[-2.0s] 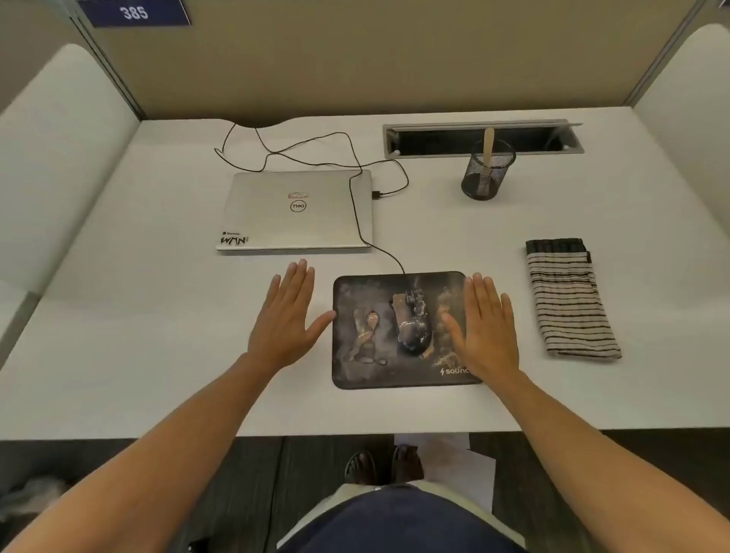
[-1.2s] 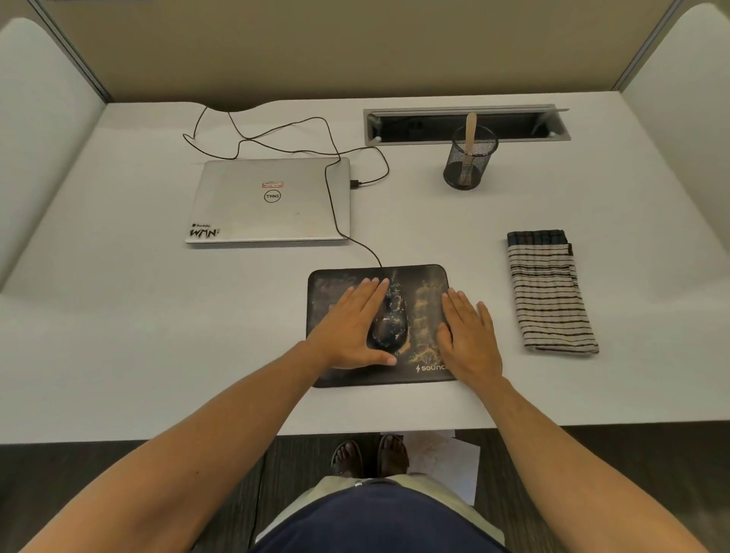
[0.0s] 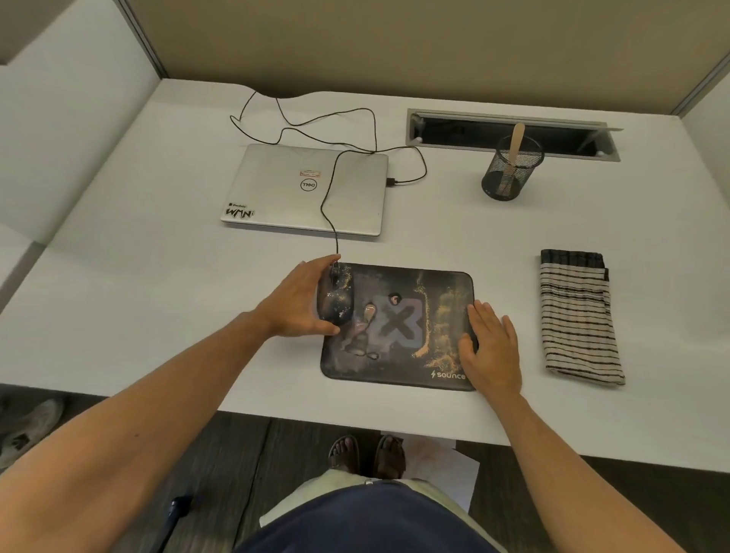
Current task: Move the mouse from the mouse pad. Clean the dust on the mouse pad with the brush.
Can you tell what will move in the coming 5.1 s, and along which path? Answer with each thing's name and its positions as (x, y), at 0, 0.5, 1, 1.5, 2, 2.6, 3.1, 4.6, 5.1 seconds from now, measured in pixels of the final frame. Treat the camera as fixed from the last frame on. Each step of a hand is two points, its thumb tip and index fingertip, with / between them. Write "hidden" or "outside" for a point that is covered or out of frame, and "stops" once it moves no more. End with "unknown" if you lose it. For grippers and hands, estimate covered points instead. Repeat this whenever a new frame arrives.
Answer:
black wired mouse: (336, 294) (292, 298) stops
wooden-handled brush: (512, 157) (512, 157) (512, 157) (512, 157) (512, 157) (512, 157) (507, 167) (459, 294) (428, 272)
left hand: (341, 330)/(336, 257) (294, 334)/(292, 260) (289, 333)/(292, 258) (329, 316)/(325, 252) (373, 293)/(363, 268) (371, 295)/(361, 270) (374, 298)/(361, 269) (353, 303)/(351, 282) (355, 305)/(352, 283)
right hand: (466, 333)/(471, 305) (465, 332)/(470, 306) (464, 332)/(470, 306) (464, 333)/(470, 306) (466, 328)/(472, 306) (518, 166)/(512, 171) (512, 123)/(519, 138) (445, 290)/(456, 290) (424, 274)/(420, 269)

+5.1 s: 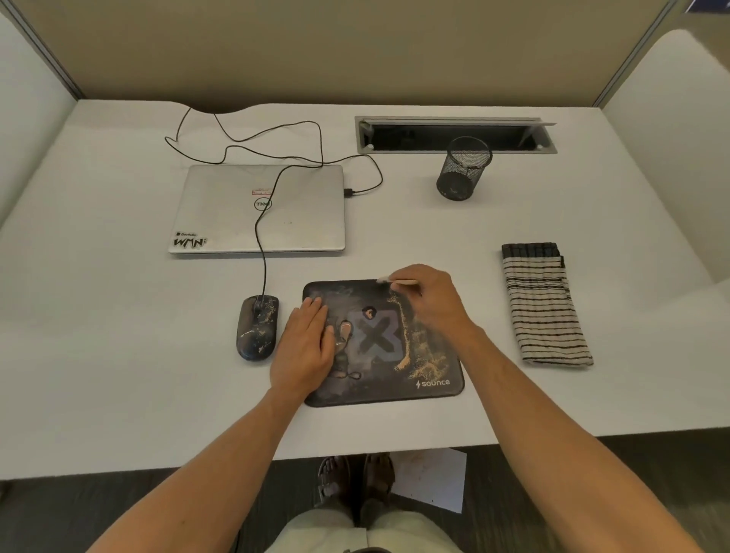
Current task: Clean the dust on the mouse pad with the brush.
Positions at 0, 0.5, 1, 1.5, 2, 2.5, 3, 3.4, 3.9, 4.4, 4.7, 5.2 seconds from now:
wooden-handled brush: (399, 282) (426, 306) (438, 315) (414, 297) (405, 279) (439, 277) (438, 282) (418, 286) (435, 280) (467, 306) (451, 278) (455, 277)
left hand: (330, 326)/(323, 303) (333, 328)/(324, 304) (332, 328)/(324, 303) (333, 328)/(325, 303) (334, 329)/(325, 303) (335, 328)/(326, 303) (337, 328)/(325, 303) (320, 351)/(311, 325) stops
right hand: (397, 286)/(392, 281) (424, 311)/(420, 306) (433, 321)/(434, 320) (407, 298)/(411, 301) (406, 283)/(401, 282) (434, 282)/(435, 284) (438, 283)/(432, 286) (416, 288)/(410, 290) (432, 281)/(429, 285) (462, 307)/(462, 315) (446, 279)/(444, 282) (451, 275)/(448, 282)

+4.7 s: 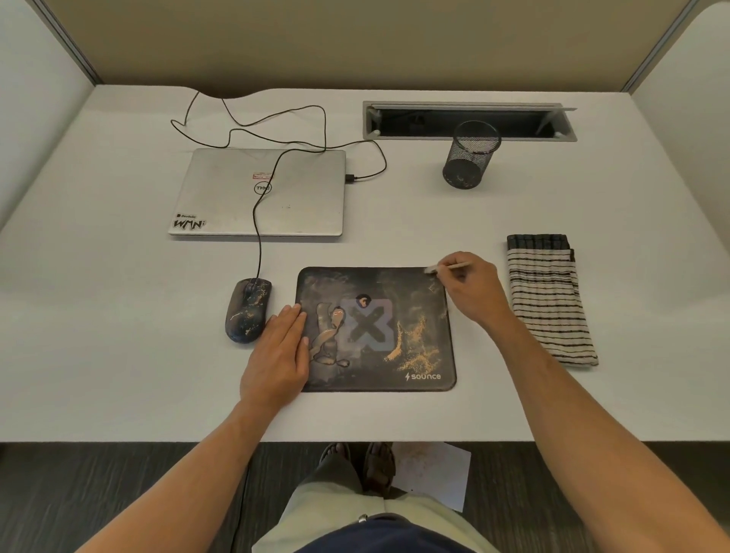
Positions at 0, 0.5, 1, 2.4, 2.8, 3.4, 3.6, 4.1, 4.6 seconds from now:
wooden-handled brush: (448, 268) (453, 267) (459, 306) (409, 324) (440, 355) (459, 369) (437, 355) (476, 371) (452, 297)
right hand: (441, 268)/(439, 271) (446, 264)/(443, 271) (451, 303)/(448, 319) (401, 326)/(396, 333) (430, 357)/(428, 366) (448, 372)/(449, 382) (427, 357)/(420, 365) (467, 373)/(461, 381) (443, 292)/(440, 302)

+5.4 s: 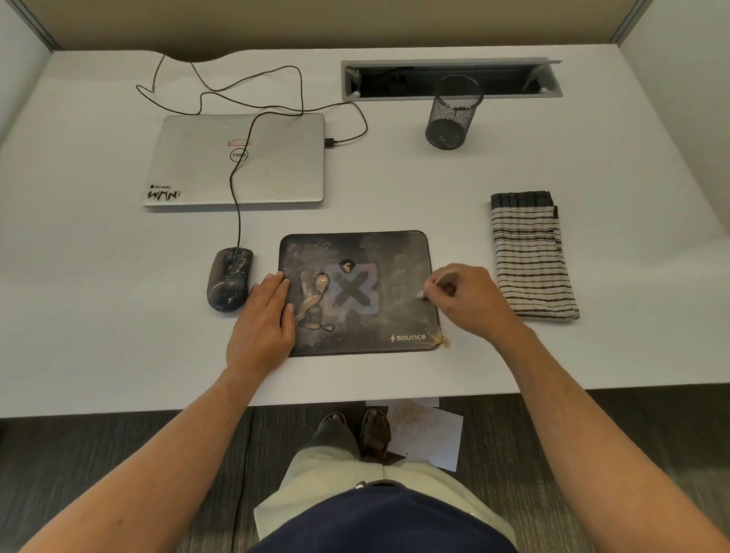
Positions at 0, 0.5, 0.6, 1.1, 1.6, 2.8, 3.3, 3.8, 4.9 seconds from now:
wooden-handled brush: (437, 285) (460, 313) (447, 309) (446, 314) (445, 302) (451, 311) (456, 245) (448, 252) (459, 292)
right hand: (428, 283)/(426, 293) (451, 314)/(446, 322) (436, 311)/(433, 319) (435, 313)/(433, 325) (433, 303)/(443, 321) (445, 321)/(436, 322) (446, 247)/(448, 254) (440, 253)/(443, 266) (447, 298)/(448, 305)

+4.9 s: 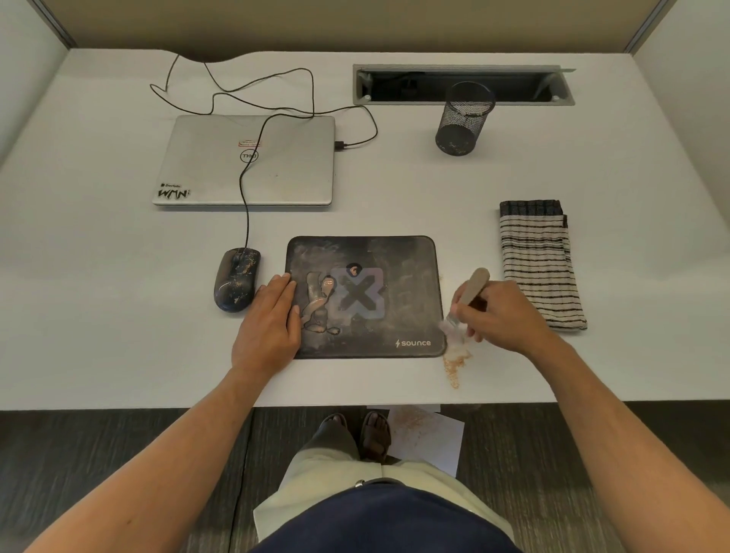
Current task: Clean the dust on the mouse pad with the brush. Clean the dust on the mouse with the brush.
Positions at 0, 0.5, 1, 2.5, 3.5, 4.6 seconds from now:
wooden-handled brush: (465, 300) (416, 281) (420, 279) (453, 328) (457, 338) (315, 253)
left hand: (296, 307)/(291, 281) (296, 308)/(291, 282) (295, 307)/(290, 281) (296, 308)/(291, 281) (296, 307)/(290, 280) (235, 300)/(214, 243)
right hand: (454, 305)/(455, 312) (416, 286)/(407, 281) (411, 289)/(406, 285) (449, 335)/(438, 333) (451, 346)/(441, 346) (305, 258)/(305, 253)

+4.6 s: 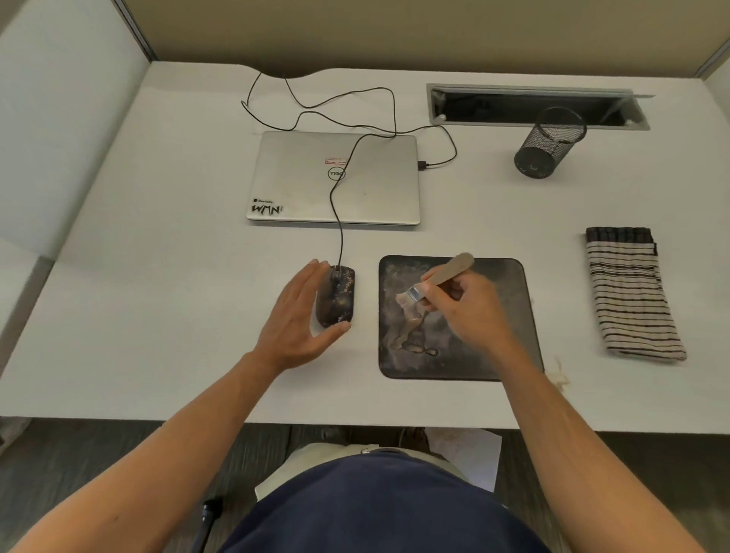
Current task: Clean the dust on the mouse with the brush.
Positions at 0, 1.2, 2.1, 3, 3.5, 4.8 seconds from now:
wooden-handled brush: (435, 279) (370, 310) (376, 315) (366, 304) (379, 271) (369, 261)
left hand: (349, 321)/(327, 264) (330, 329)/(317, 260) stops
right hand: (425, 284)/(422, 278) (365, 312)/(361, 310) (372, 316)/(366, 306) (364, 305)/(359, 292) (370, 270)/(368, 269) (360, 264)/(356, 261)

